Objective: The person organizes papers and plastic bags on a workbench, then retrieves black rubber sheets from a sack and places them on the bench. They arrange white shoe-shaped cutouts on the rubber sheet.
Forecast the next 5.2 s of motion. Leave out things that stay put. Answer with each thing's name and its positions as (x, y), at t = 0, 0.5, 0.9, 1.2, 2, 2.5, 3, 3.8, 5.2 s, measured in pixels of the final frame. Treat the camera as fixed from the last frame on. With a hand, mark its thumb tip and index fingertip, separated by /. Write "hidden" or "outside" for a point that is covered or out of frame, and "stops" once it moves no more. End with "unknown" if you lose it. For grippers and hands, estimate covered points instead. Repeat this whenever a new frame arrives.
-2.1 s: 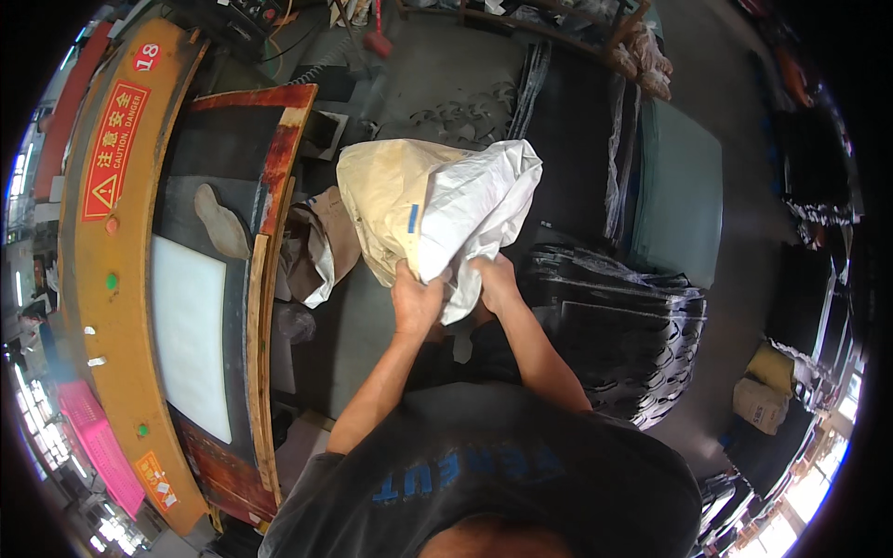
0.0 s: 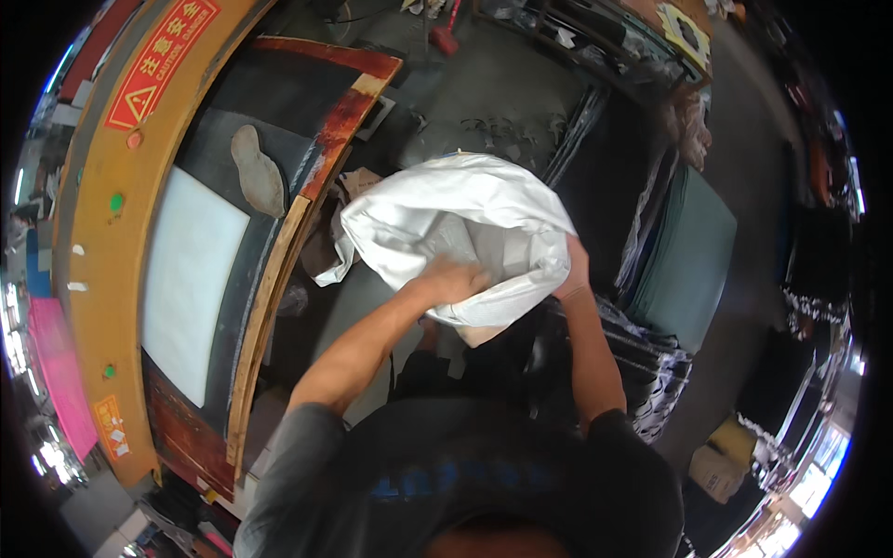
tan paper sack with white lining: (460, 240) (458, 251) (483, 254) (457, 265) (403, 208) (444, 205) (433, 220) (444, 214) (450, 229)
left hand: (483, 277)/(478, 277) (443, 277)/(425, 290) (455, 269)/(461, 249) (405, 276)/(413, 264) (423, 265)/(422, 271) (460, 230)/(455, 226) (398, 230)/(378, 221) (466, 271)/(457, 249) (469, 261)/(467, 254)
right hand: (566, 231)/(547, 221) (556, 216)/(559, 213) (447, 238)/(449, 230) (441, 223)/(444, 216) (431, 229)/(433, 231) (473, 224)/(474, 220) (479, 230)/(488, 229) (486, 209)/(498, 201) (490, 213)/(505, 199)

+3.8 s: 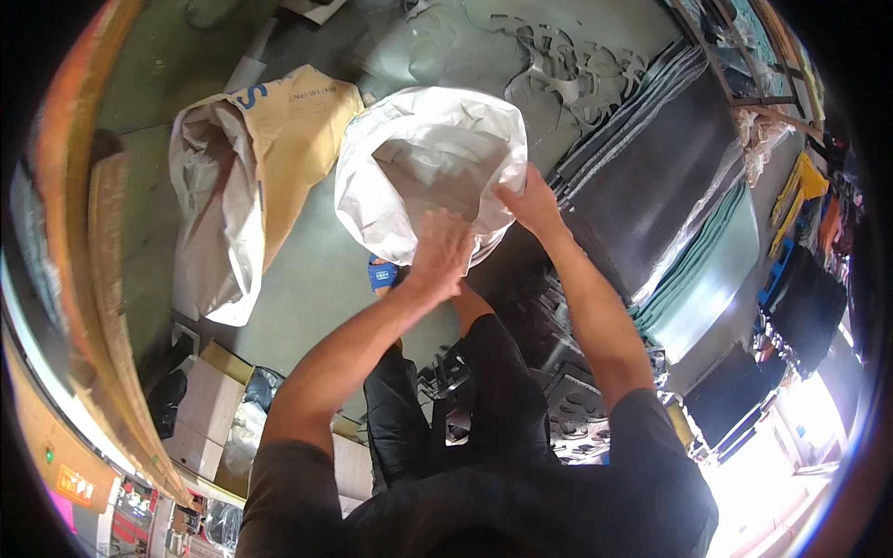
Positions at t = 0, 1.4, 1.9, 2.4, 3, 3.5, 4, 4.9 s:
tan paper sack with white lining: (433, 170) (445, 207) (402, 229) (432, 156) (412, 184) (419, 193) (416, 198) (426, 181)
left hand: (455, 276)/(447, 239) (467, 278)/(466, 265) (361, 226)/(323, 196) (379, 136)/(356, 94) (395, 274)/(386, 257) (383, 259)/(385, 263) (354, 262)/(346, 261) (324, 391)/(328, 384)
right hand: (508, 179)/(528, 165) (516, 192)/(542, 168) (457, 211)/(499, 176) (498, 219)/(511, 206) (463, 163)/(490, 139) (428, 229)/(416, 209) (418, 159)/(424, 155) (452, 247)/(461, 235)

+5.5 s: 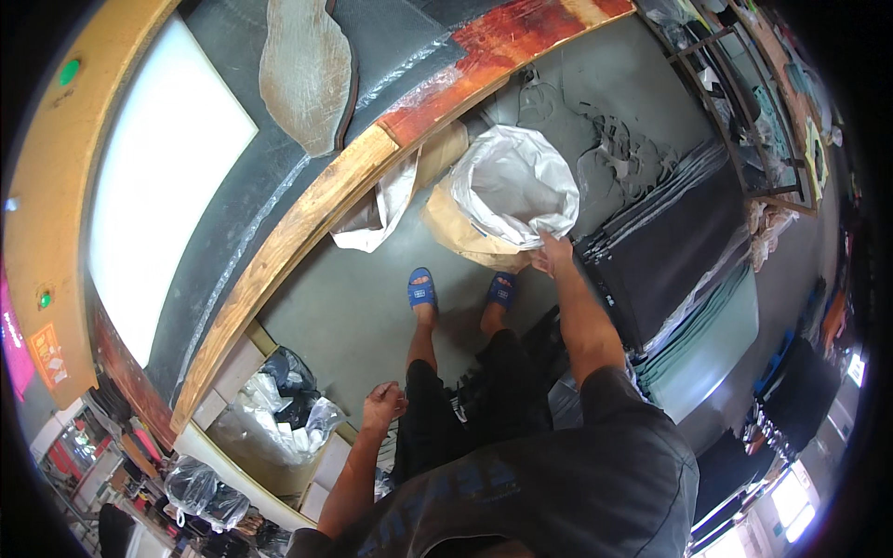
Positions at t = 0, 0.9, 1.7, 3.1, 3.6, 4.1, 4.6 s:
tan paper sack with white lining: (508, 193) (489, 178) (489, 165) stops
black rubber sheet: (670, 254) (670, 254) (670, 254) (670, 254) (670, 254) (671, 257) (699, 264)
left hand: (395, 385)/(397, 384) (394, 387)/(397, 388) (269, 402)/(284, 412) (451, 298)/(442, 307) (604, 257)/(597, 259) (605, 244)/(590, 242) (658, 258)/(648, 269)
right hand: (539, 230)/(547, 234) (511, 224)/(522, 219) (526, 279)/(522, 279) (577, 377)/(573, 376) (619, 343)/(615, 343) (651, 321)/(648, 328) (639, 342)/(617, 340)

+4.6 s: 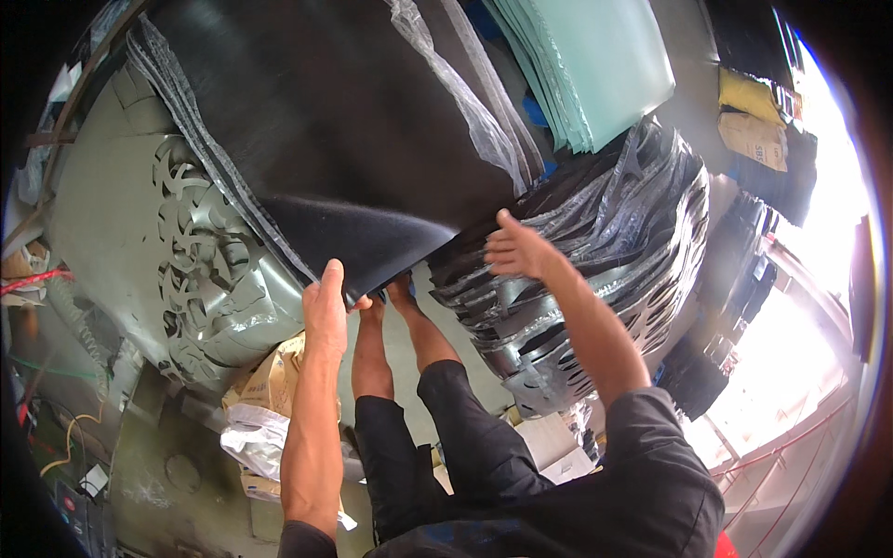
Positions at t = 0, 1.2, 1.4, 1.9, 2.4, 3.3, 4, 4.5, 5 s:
black rubber sheet: (342, 126) (280, 240) (197, 321) (274, 111) (352, 185) (388, 405) outside outside outside
left hand: (333, 260)/(356, 278) (176, 370)/(214, 377) (171, 430)/(207, 421) (223, 284)/(246, 285) (254, 260)/(279, 280) (360, 464)/(353, 457) outside outside outside/(435, 552)
right hand: (506, 206)/(491, 235) (483, 214)/(494, 214) (506, 280)/(503, 277) (376, 247)/(380, 246) (421, 329)/(419, 305) (524, 479)/(519, 480) (420, 428)/(401, 400) outside outside

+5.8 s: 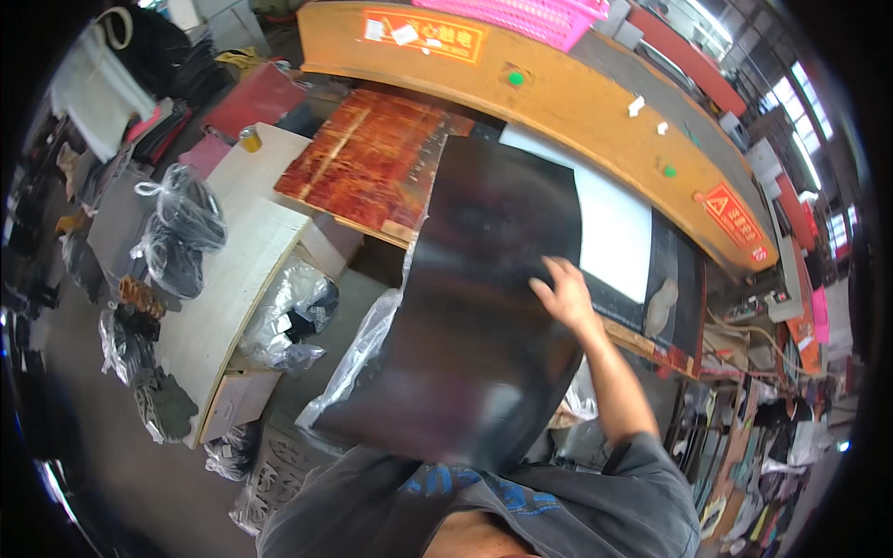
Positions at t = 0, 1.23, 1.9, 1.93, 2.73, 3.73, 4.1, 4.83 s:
black rubber sheet: (467, 293) (536, 259) (554, 242) (557, 238) (595, 152) (555, 210) stops
shoe-sole-shaped cutting die: (661, 307) (661, 307) (661, 307) (661, 307) (661, 307) (661, 307) (660, 292) (548, 156)
left hand: (549, 376)/(552, 395) (475, 212)/(479, 225) (507, 185)/(503, 180) (508, 175)/(506, 172) (514, 107)/(521, 117) (500, 204)/(502, 179) (506, 200)/(507, 178) (498, 195)/(497, 171)
right hand: (535, 281)/(547, 257) (628, 267)/(638, 259) (651, 269)/(648, 258) (658, 259)/(653, 249) (694, 203)/(681, 199) (644, 263)/(652, 266) (647, 293)/(671, 289) (535, 157)/(558, 150)

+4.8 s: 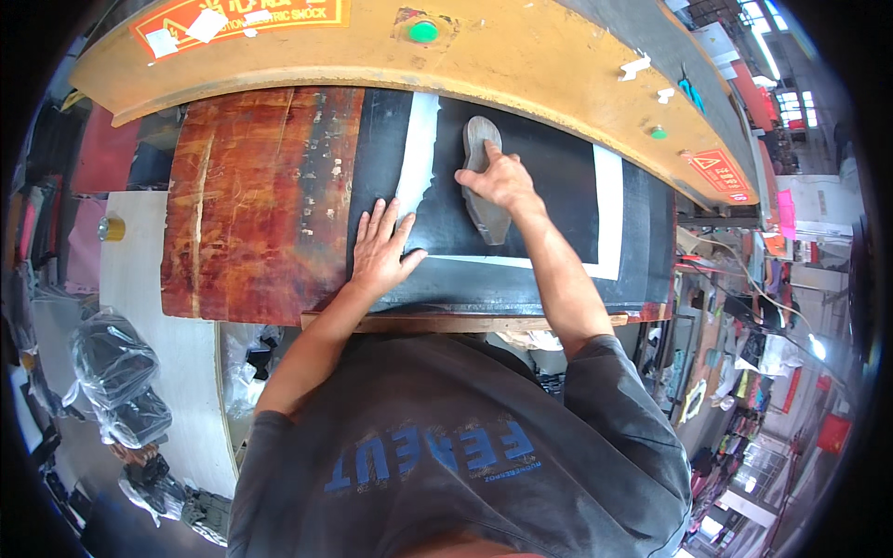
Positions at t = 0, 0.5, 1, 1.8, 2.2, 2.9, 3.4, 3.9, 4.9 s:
shoe-sole-shaped cutting die: (484, 181) (475, 182) (466, 126) (466, 126) (466, 126) (519, 179) (514, 148) stops
sliding press table with white cutting board: (467, 258) (467, 258) (479, 176) (450, 156) (466, 176) (470, 267) (494, 206) (515, 154) (508, 229)
left hand: (422, 253)/(412, 215) (423, 254)/(412, 216) (418, 196)/(411, 195) (417, 147)/(406, 152) (429, 197)/(423, 198) (430, 278)/(437, 258) (445, 224)/(451, 208) (478, 172)/(469, 171) (493, 207)/(489, 209)
right hand: (463, 180)/(492, 143) (452, 184)/(487, 152) (617, 157)/(634, 158) (494, 162)/(498, 167) (488, 192)/(499, 181) (504, 228)/(511, 200) (536, 179)/(547, 163) (576, 162)/(582, 153) (493, 186)/(513, 154)

